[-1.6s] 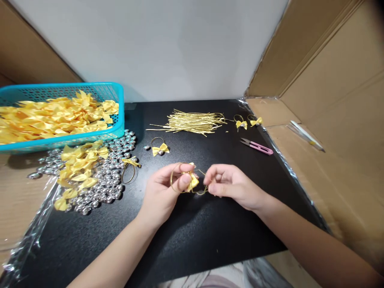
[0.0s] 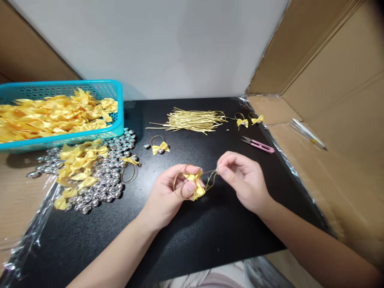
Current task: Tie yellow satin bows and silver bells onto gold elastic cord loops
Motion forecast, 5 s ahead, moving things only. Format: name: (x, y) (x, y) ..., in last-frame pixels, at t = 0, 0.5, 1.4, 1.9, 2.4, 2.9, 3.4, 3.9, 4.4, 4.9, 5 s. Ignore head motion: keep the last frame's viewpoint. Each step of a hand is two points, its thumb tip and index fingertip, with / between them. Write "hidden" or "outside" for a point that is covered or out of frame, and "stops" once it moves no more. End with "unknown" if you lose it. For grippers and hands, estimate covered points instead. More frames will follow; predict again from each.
sewing needle with yellow thread: (212, 171) (219, 180) (223, 173) (212, 179) (208, 177) (210, 179) stops
left hand: (199, 185)/(198, 172) (205, 186)/(195, 167) (208, 193)/(197, 190) (203, 189)/(197, 176) (205, 186)/(199, 182) (202, 184)/(188, 179) (203, 184)/(197, 179) (204, 185)/(200, 182) (203, 185)/(207, 186) stops
right hand: (218, 166)/(221, 174) (223, 178)/(225, 183) (225, 175)/(225, 179) (216, 177)/(219, 184) (212, 176)/(212, 181) (212, 177)/(211, 180) (216, 178)/(214, 184) (218, 178)/(215, 185) (217, 180)/(215, 186) (208, 183)/(213, 184) (209, 184)/(214, 184)

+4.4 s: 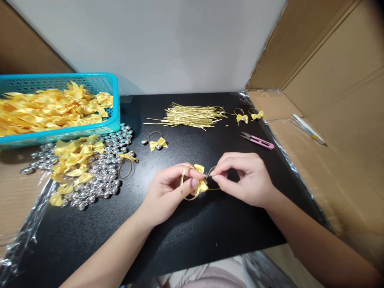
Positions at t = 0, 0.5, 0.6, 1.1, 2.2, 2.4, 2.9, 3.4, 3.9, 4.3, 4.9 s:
left hand: (201, 181)/(205, 182) (203, 182)/(207, 179) (203, 182)/(208, 180) (205, 182)/(210, 179) (200, 178)/(203, 171) (202, 179)/(208, 174) (200, 175)/(206, 176) (201, 177)/(206, 178) (201, 177)/(204, 183) (202, 175)/(207, 174) (202, 180)/(202, 190)
right hand: (215, 175)/(213, 182) (206, 179)/(212, 180) (206, 179)/(212, 180) (204, 180)/(207, 178) (206, 174)/(209, 181) (205, 174)/(208, 182) (202, 173)/(197, 175) (201, 176)/(200, 178) (203, 175)/(198, 181) (206, 170)/(204, 175) (199, 179)/(196, 185)

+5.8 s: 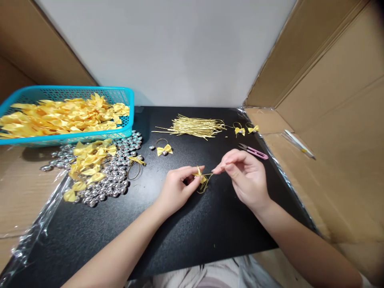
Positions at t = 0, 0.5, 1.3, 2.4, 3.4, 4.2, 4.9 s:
yellow satin bow with gold cord loop and bell: (200, 178) (201, 177) (198, 177) (200, 178) (201, 177) (203, 181) (207, 183)
sewing needle with yellow thread: (214, 173) (231, 165) (219, 170) (206, 165) (211, 106) (222, 111) (254, 134)
left hand: (202, 177)/(205, 171) (205, 178)/(206, 169) (204, 177)/(205, 167) (206, 179)/(209, 171) (205, 178)/(208, 170) (208, 182)/(211, 174) (209, 190)/(212, 178)
right hand: (224, 165)/(227, 165) (238, 148)/(237, 149) (227, 155)/(228, 160) (201, 159)/(209, 160) unknown

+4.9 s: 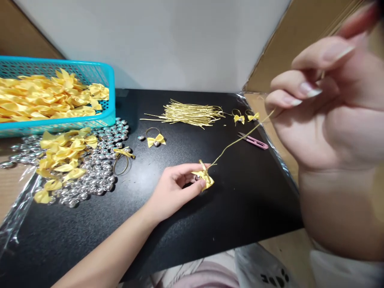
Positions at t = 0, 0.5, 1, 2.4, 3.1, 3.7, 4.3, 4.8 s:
yellow satin bow with gold cord loop and bell: (205, 177) (201, 178) (197, 170) (195, 170) (197, 173) (196, 170) (192, 165) (193, 164)
sewing needle with yellow thread: (264, 120) (259, 130) hidden (203, 165) (203, 165) (220, 170) (270, 164) (237, 182)
left hand: (208, 184)/(210, 171) (208, 180)/(210, 174) (202, 170)/(204, 162) (200, 175)/(201, 162) (205, 178)/(203, 163) (200, 174)/(202, 165) (195, 167)/(196, 160) (194, 163)/(184, 158)

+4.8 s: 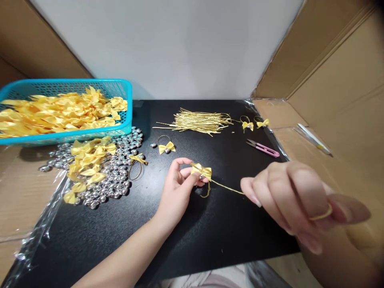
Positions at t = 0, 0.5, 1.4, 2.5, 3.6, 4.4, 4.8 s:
yellow satin bow with gold cord loop and bell: (202, 171) (198, 170) (206, 175) (200, 169) (195, 163) (208, 172) (208, 171)
sewing needle with yellow thread: (246, 194) (230, 194) (210, 189) (219, 174) (210, 182) (211, 186) (209, 187)
left hand: (203, 171)/(193, 165) (199, 166)/(195, 164) (209, 175)/(212, 164) (198, 167)/(200, 167) (196, 161)/(194, 161) (208, 173)/(208, 170) (209, 172)/(208, 169)
right hand: (335, 223)/(320, 225) (285, 266)/(288, 246) (213, 189)/(216, 196) (226, 174)/(217, 173) (214, 183)/(218, 179) (201, 180)/(218, 179) (204, 176)/(222, 182)

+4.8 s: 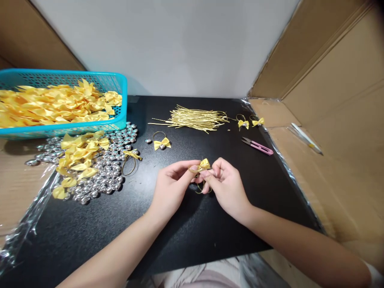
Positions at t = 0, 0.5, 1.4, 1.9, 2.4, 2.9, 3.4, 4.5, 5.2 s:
yellow satin bow with gold cord loop and bell: (203, 166) (202, 167) (203, 166) (202, 167) (202, 165) (202, 168) (203, 168) (181, 153) (191, 160)
sewing needle with yellow thread: (203, 182) (202, 183) (204, 183) (204, 177) (202, 183) (202, 185) (202, 185) (189, 173) (197, 176)
left hand: (203, 167)/(203, 165) (203, 169)/(198, 169) (205, 173)/(203, 173) (205, 170)/(197, 164) (204, 167)/(201, 169) (206, 170)/(205, 173) (206, 170)/(209, 174) (185, 150)/(184, 154) (193, 159)/(192, 162)
right hand: (198, 171)/(216, 177) (195, 174)/(212, 182) (200, 170)/(202, 164) (201, 170)/(205, 168) (199, 172)/(203, 157) (198, 172)/(201, 163) (198, 171)/(202, 165) (197, 193)/(193, 191) (199, 175)/(198, 182)

